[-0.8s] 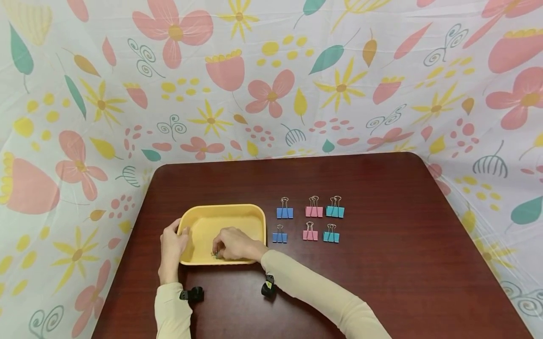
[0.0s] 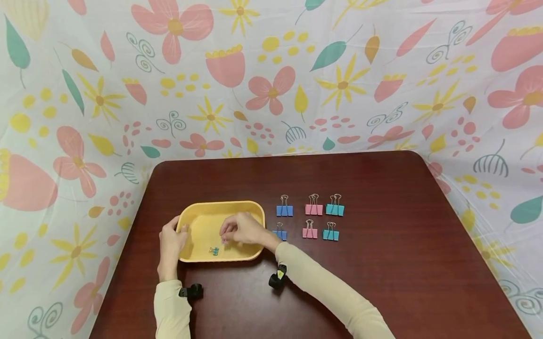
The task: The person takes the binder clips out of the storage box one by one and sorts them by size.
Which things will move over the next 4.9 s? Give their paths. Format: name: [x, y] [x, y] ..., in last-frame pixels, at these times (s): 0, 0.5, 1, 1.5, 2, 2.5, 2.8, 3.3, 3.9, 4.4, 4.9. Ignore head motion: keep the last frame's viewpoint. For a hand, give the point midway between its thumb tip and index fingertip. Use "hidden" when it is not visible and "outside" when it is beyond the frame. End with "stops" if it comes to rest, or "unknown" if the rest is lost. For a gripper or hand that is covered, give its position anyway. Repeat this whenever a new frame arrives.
small pink binder clip: [225, 242] [236, 232] [246, 230] [261, 230] [279, 231] [296, 238] [307, 248] [312, 253] stops
right hand: [231, 239] [242, 225] [252, 223] [268, 224] [286, 226] [303, 232] [314, 243] [320, 250] [314, 240] [283, 224] [261, 230]

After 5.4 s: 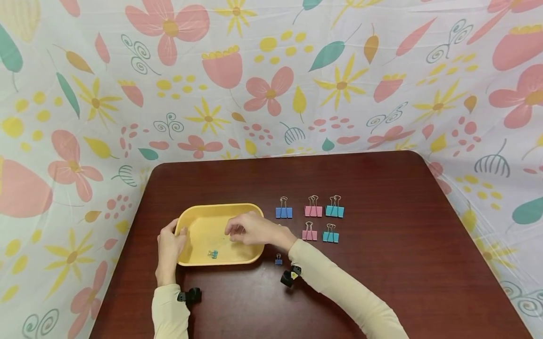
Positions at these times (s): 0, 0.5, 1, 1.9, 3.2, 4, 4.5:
small teal binder clip: [214, 254] [214, 254] [215, 255] hidden [262, 238] [295, 238] [318, 247]
right hand: [238, 237] [219, 251] [221, 257] [231, 254] [266, 234] [300, 234] [323, 242]

